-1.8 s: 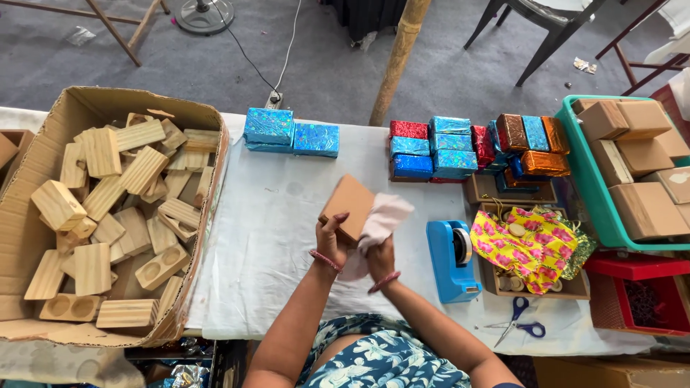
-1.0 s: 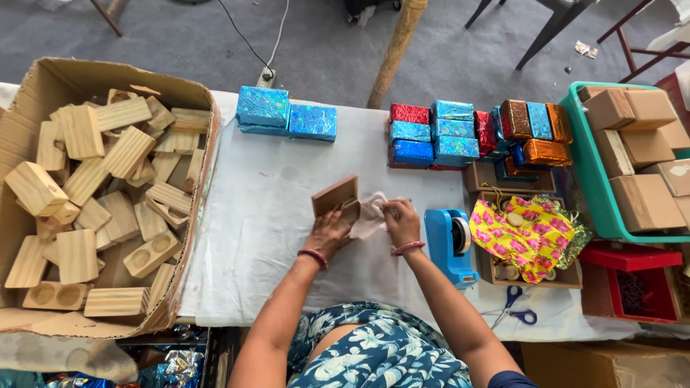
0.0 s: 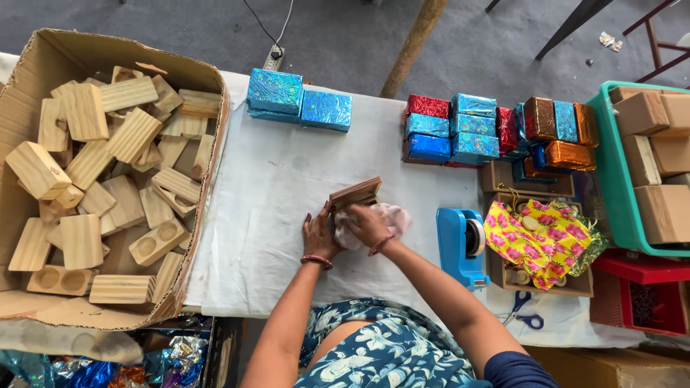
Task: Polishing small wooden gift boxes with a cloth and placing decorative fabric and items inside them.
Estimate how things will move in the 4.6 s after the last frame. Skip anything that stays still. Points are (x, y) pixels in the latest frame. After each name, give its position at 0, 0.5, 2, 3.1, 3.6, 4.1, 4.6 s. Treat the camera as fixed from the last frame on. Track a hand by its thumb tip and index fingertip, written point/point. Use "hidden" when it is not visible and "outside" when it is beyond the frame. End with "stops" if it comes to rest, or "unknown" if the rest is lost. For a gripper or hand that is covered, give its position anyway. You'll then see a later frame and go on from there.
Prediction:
small hinged wooden box: (354, 203) (357, 210) (365, 209) (361, 216) (359, 223) (365, 215) (361, 224)
pale pink cloth: (379, 221) (392, 195) (381, 202) (388, 197) (374, 200) (378, 225) (371, 207)
left hand: (353, 244)/(326, 202) (356, 243)/(329, 210) (351, 240)/(345, 220) (356, 246)/(323, 201) (345, 238)/(330, 204) (355, 241)/(338, 189) (347, 229)/(338, 191)
right hand: (347, 223)/(350, 212) (365, 209)/(364, 203) (368, 215)/(366, 198) (395, 212)/(383, 208) (337, 242)/(341, 207) (349, 254)/(359, 227) (346, 237)/(340, 220)

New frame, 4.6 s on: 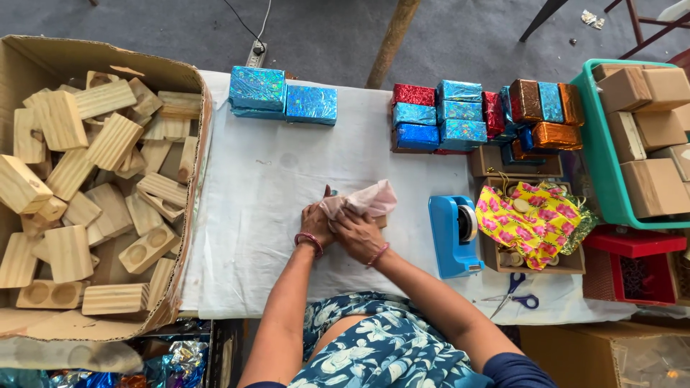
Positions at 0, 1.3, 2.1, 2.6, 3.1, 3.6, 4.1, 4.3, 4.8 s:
pale pink cloth: (364, 202) (381, 186) (398, 190) (396, 183) (399, 184) (389, 202) (379, 193) (376, 190) (386, 195)
left hand: (342, 224)/(331, 188) (350, 240)/(334, 191) (361, 225)/(337, 183) (355, 234)/(357, 201) (374, 224)/(364, 207) (368, 230)/(356, 210) (357, 228)/(353, 216) (355, 228)/(347, 210) (355, 233)/(344, 211)
right hand: (340, 233)/(333, 217) (367, 218)/(368, 207) (383, 200)/(384, 198) (376, 196)/(379, 188) (382, 201)/(378, 188) (367, 204)/(368, 196) (355, 221)/(359, 199) (348, 215)/(348, 193) (353, 212)/(360, 188)

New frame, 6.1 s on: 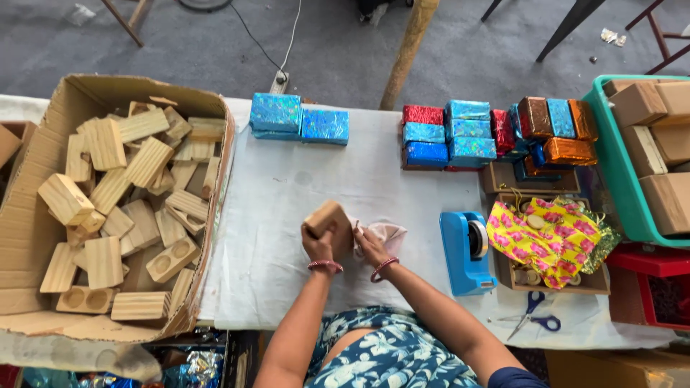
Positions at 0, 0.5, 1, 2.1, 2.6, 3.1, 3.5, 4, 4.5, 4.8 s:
small hinged wooden box: (330, 226) (346, 222) (355, 226) (356, 217) (357, 215) (357, 216) (362, 209) stops
pale pink cloth: (383, 237) (390, 206) (383, 202) (364, 207) (373, 210) (446, 180) (454, 179) stops
yellow floral drawstring pouch: (539, 235) (539, 235) (539, 235) (539, 235) (539, 235) (539, 235) (530, 219) (363, 223) (321, 228) (330, 224)
left hand: (332, 222)/(316, 216) (356, 241)/(322, 212) (355, 253)/(332, 203) (354, 249)/(332, 207) (354, 246)/(332, 203) (353, 246)/(329, 204) (358, 247)/(328, 211) (362, 243)/(334, 215) (325, 250)/(298, 236) (348, 264)/(332, 241)
right hand: (359, 227)/(355, 225) (359, 248)/(363, 210) (381, 244)/(361, 207) (356, 229)/(353, 210) (364, 232)/(368, 236) (472, 202)/(465, 187) (529, 225)/(530, 228) (384, 218)/(373, 207) (508, 215)/(509, 210) (652, 250)/(658, 253)

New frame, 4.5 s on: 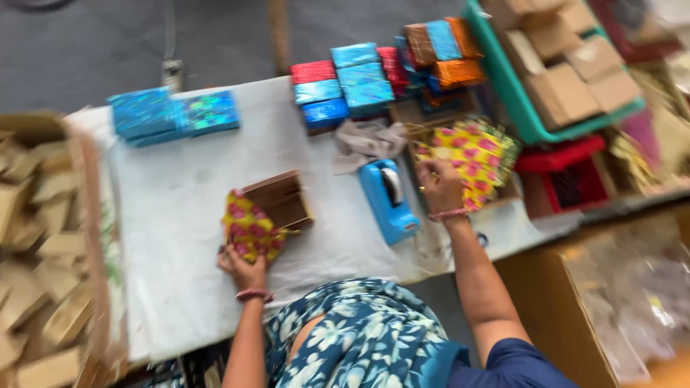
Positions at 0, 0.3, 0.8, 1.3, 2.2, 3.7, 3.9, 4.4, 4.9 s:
yellow floral drawstring pouch: (250, 228) (256, 223) (255, 225) (254, 226) (281, 226) (287, 214) (282, 219) (283, 218) (285, 204)
left hand: (261, 249)/(229, 243) (287, 257)/(263, 239) (285, 256)/(265, 244) (284, 259)/(265, 245) (267, 234)/(269, 222) (268, 221)/(261, 219) (256, 217)/(251, 218) (259, 233)/(253, 228) (272, 204)/(272, 195)
right hand: (423, 169)/(423, 164) (555, 169)/(561, 170) (558, 165)/(563, 187) (658, 128)/(623, 151) (437, 147)/(414, 152) (308, 202)/(303, 204) (306, 215)/(306, 206) (334, 192)/(331, 190) (296, 199)/(289, 185)

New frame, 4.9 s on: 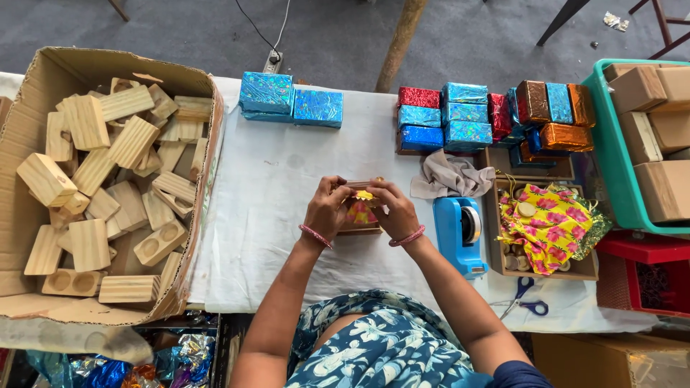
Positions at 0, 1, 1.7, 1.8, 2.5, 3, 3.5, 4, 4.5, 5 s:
yellow floral drawstring pouch: (361, 206) (368, 213) (369, 216) (367, 217) (366, 223) (365, 215) (357, 213) stops
left hand: (348, 202)/(351, 194) (364, 252)/(361, 204) (359, 226)/(353, 223) (363, 227)/(353, 215) (362, 229)/(356, 220) (357, 231)/(355, 220) (346, 222)/(348, 204) (345, 220)/(349, 217) (345, 216)/(348, 213) (345, 239)/(344, 225)
right hand: (370, 204)/(369, 189) (375, 240)/(369, 231) (369, 237)/(364, 223) (370, 232)/(368, 220) (373, 233)/(382, 223) (376, 227)/(377, 219) (368, 216)/(362, 205) (364, 223)/(360, 210) (371, 225)/(369, 227) (365, 234)/(366, 219)

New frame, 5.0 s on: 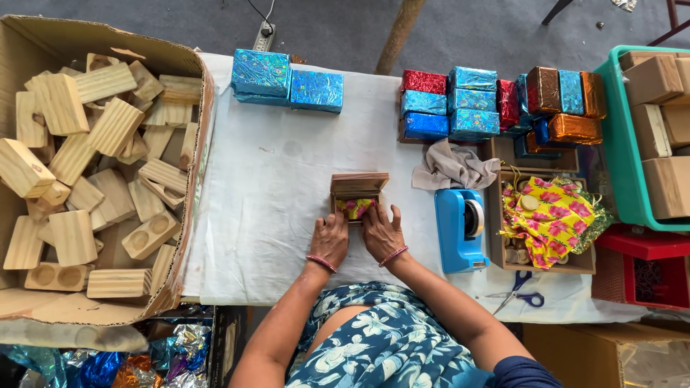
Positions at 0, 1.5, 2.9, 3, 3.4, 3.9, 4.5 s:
teal foil wrapping sheet: hidden hidden (29, 340) (29, 340) (43, 330) (22, 341) (31, 351)
left hand: (345, 233)/(344, 219) (339, 251)/(345, 229) (88, 365)/(57, 380) (85, 365)/(61, 374) (88, 343)/(77, 344) (67, 348)/(69, 354) (93, 356)/(69, 348)
right hand: (366, 228)/(367, 213) (381, 249)/(390, 228) (280, 275)/(271, 253) (274, 279)/(264, 258) (258, 292)/(243, 275) (254, 300)/(242, 288) (160, 347)/(151, 344)

